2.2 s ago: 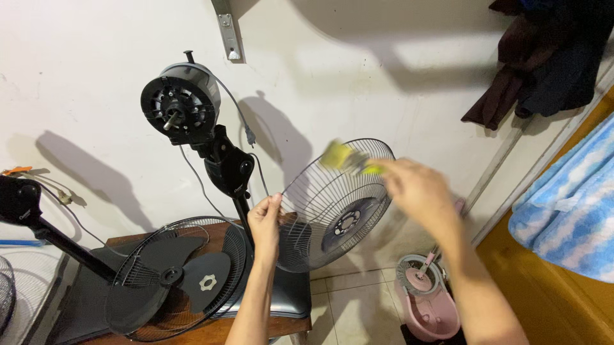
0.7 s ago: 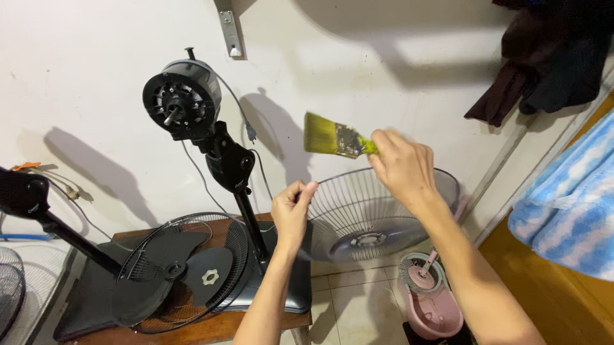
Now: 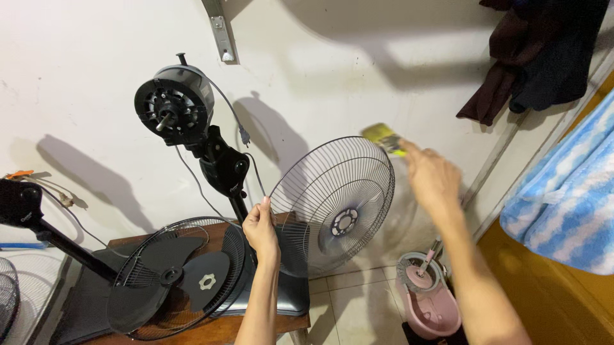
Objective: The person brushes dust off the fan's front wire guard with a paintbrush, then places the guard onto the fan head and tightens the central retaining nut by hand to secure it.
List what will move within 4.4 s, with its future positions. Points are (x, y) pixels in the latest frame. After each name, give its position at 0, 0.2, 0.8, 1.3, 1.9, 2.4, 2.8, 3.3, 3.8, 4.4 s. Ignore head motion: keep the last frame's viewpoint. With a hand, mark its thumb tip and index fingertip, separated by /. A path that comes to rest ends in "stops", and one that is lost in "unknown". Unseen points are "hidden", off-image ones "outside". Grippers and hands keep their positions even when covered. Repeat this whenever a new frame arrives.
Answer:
round wire fan guard: (332, 207) (331, 204) (335, 198) (333, 200) (321, 197) (306, 194) (305, 196) (316, 198) (330, 224) (335, 214)
yellow-green paintbrush: (395, 147) (325, 203) (339, 207) (353, 157) (367, 175) (349, 201) (341, 198) (427, 169) (415, 160) (313, 197)
left hand: (264, 198)/(270, 219) (261, 198)/(269, 215) (259, 204)/(269, 219) (266, 211)/(278, 225) (251, 209)/(263, 221) (229, 209)/(239, 224) (223, 210)/(233, 225) (219, 215)/(227, 231) (230, 210)/(241, 227) (271, 205)/(273, 225)
right hand: (409, 157)/(401, 141) (363, 207)/(341, 192) (360, 217)/(346, 200) (373, 172)/(363, 154) (389, 185)/(378, 170) (367, 205)/(357, 190) (360, 209)/(352, 191) (413, 179)/(410, 177) (408, 175)/(410, 179) (349, 215)/(330, 187)

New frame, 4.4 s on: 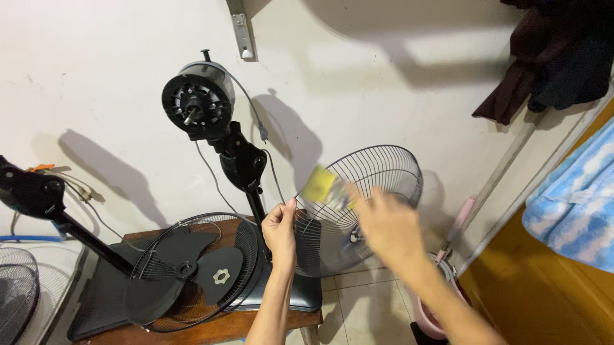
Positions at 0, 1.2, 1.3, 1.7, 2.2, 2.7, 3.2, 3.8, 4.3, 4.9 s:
round wire fan guard: (355, 211) (339, 200) (339, 199) (333, 198) (331, 201) (324, 206) (336, 204) (352, 211) (338, 204) (331, 204)
yellow-green paintbrush: (336, 194) (343, 207) (357, 202) (362, 204) (371, 197) (427, 183) (432, 170) (423, 152) (377, 159) (381, 170)
left hand: (291, 201)/(294, 221) (264, 202)/(271, 218) (263, 202)/(270, 219) (257, 204)/(265, 222) (255, 208)/(263, 226) (244, 214)/(251, 231) (240, 217)/(252, 232) (280, 201)/(277, 222) (283, 202)/(288, 223) (267, 206)/(274, 222)
right hand: (371, 211)/(353, 184) (371, 221)/(352, 205) (383, 221)/(362, 202) (390, 224)/(375, 203) (390, 219)/(382, 196) (427, 200)/(432, 188) (419, 189)/(419, 182) (413, 176)/(423, 158) (397, 177)/(387, 159) (394, 179)/(390, 158)

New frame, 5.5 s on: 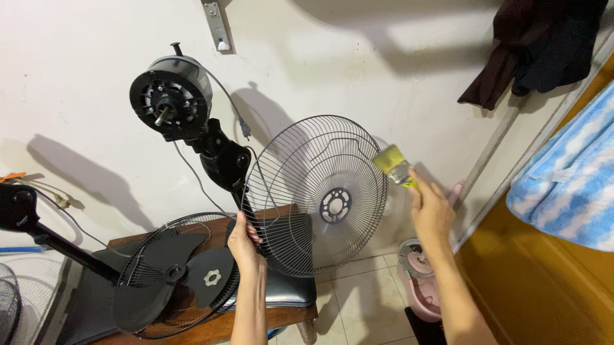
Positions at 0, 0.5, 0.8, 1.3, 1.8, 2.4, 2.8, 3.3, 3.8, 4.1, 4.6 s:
round wire fan guard: (317, 196) (307, 188) (319, 187) (331, 180) (333, 198) (319, 201) (322, 208) (321, 204) (319, 197) (308, 193) (312, 180)
yellow-green paintbrush: (400, 172) (405, 190) (413, 177) (440, 155) (425, 154) (360, 168) (393, 152) (385, 160) (378, 186) (394, 194) (369, 218)
left hand: (238, 213)/(250, 231) (226, 216)/(237, 232) (228, 221)/(241, 236) (213, 206)/(239, 215) (250, 197)/(257, 214) (258, 199)/(265, 218) (261, 202)/(265, 220) (245, 210)/(253, 224) (234, 217)/(243, 228) (223, 218)/(233, 234) (226, 215)/(239, 230)
right hand: (411, 184)/(412, 165) (415, 200)/(412, 186) (399, 191)/(400, 190) (420, 184)/(423, 165) (430, 170)/(432, 161) (380, 182)/(384, 162) (407, 165)/(407, 151) (400, 174)/(398, 159) (390, 205)/(393, 188) (403, 212)/(408, 195) (381, 237)/(386, 221)

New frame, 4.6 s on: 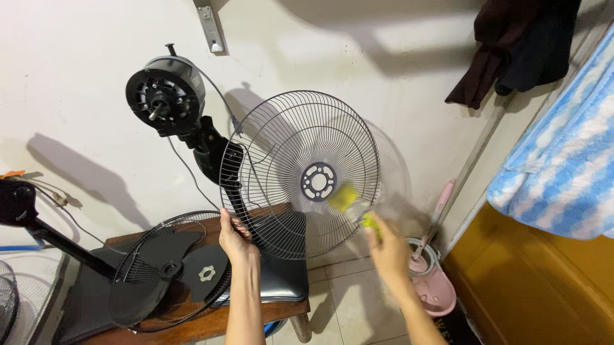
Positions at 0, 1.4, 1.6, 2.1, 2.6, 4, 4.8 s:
round wire fan guard: (302, 175) (318, 175) (315, 177) (324, 186) (324, 184) (322, 211) (242, 239)
yellow-green paintbrush: (357, 211) (312, 203) (342, 140) (339, 158) (405, 131) (383, 143) (324, 206)
left hand: (220, 209)/(232, 223) (235, 198)/(244, 214) (234, 198)/(245, 213) (248, 202)/(259, 218) (231, 212)/(240, 225) (260, 211)/(263, 231) (167, 282)/(178, 290)
right hand: (368, 229)/(372, 214) (350, 193)/(326, 186) (374, 135)/(362, 129) (364, 163)/(356, 154) (394, 152)/(392, 152) (396, 155)/(396, 144) (330, 215)/(330, 211)

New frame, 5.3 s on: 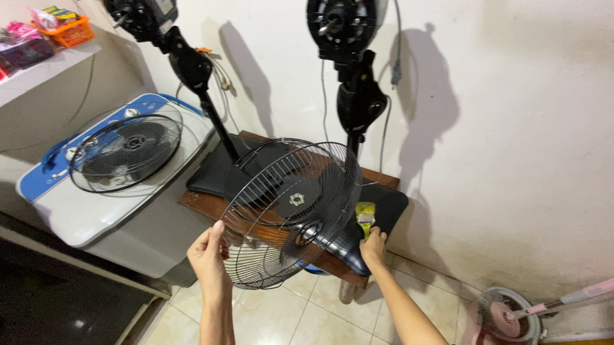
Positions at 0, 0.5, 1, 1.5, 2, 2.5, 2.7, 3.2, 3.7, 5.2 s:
round wire fan guard: (292, 215) (268, 215) (263, 201) (226, 201) (235, 203) (277, 194) (287, 179) (299, 114) (323, 41) (343, 13)
yellow-green paintbrush: (366, 221) (359, 226) (356, 232) stops
left hand: (217, 223)/(226, 237) (192, 211)/(197, 226) (182, 189)/(192, 207) (162, 160)/(183, 163) (168, 152)/(176, 157) (181, 167)/(189, 156) (212, 180)/(212, 153) (188, 130)/(230, 128) (189, 87)/(238, 87) (227, 64)/(268, 66)
right hand: (360, 235)/(372, 222) (347, 239)/(369, 218) (301, 248)/(316, 220) (259, 281)/(282, 251) (313, 237)/(301, 223) (373, 187)/(370, 180) (383, 157)/(379, 153) (441, 74)/(457, 58) (512, 62)/(516, 48) outside

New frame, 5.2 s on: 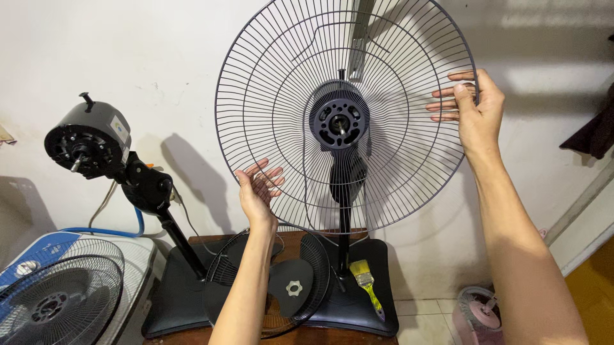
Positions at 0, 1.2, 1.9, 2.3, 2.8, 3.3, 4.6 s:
round wire fan guard: (343, 113) (343, 104) (345, 107) (346, 109) (350, 109) (354, 110) (368, 132)
left hand: (235, 170)/(267, 162) (242, 167)/(273, 158) (251, 169)/(269, 161) (257, 174)/(262, 165) (256, 181)/(256, 169) (260, 189)/(259, 175) (238, 252)/(242, 241)
right hand: (458, 81)/(450, 77) (457, 76)/(451, 73) (456, 88)/(453, 82) (455, 99)/(459, 89) (452, 125)/(472, 108) (443, 144)/(487, 123) (287, 290)/(286, 264)

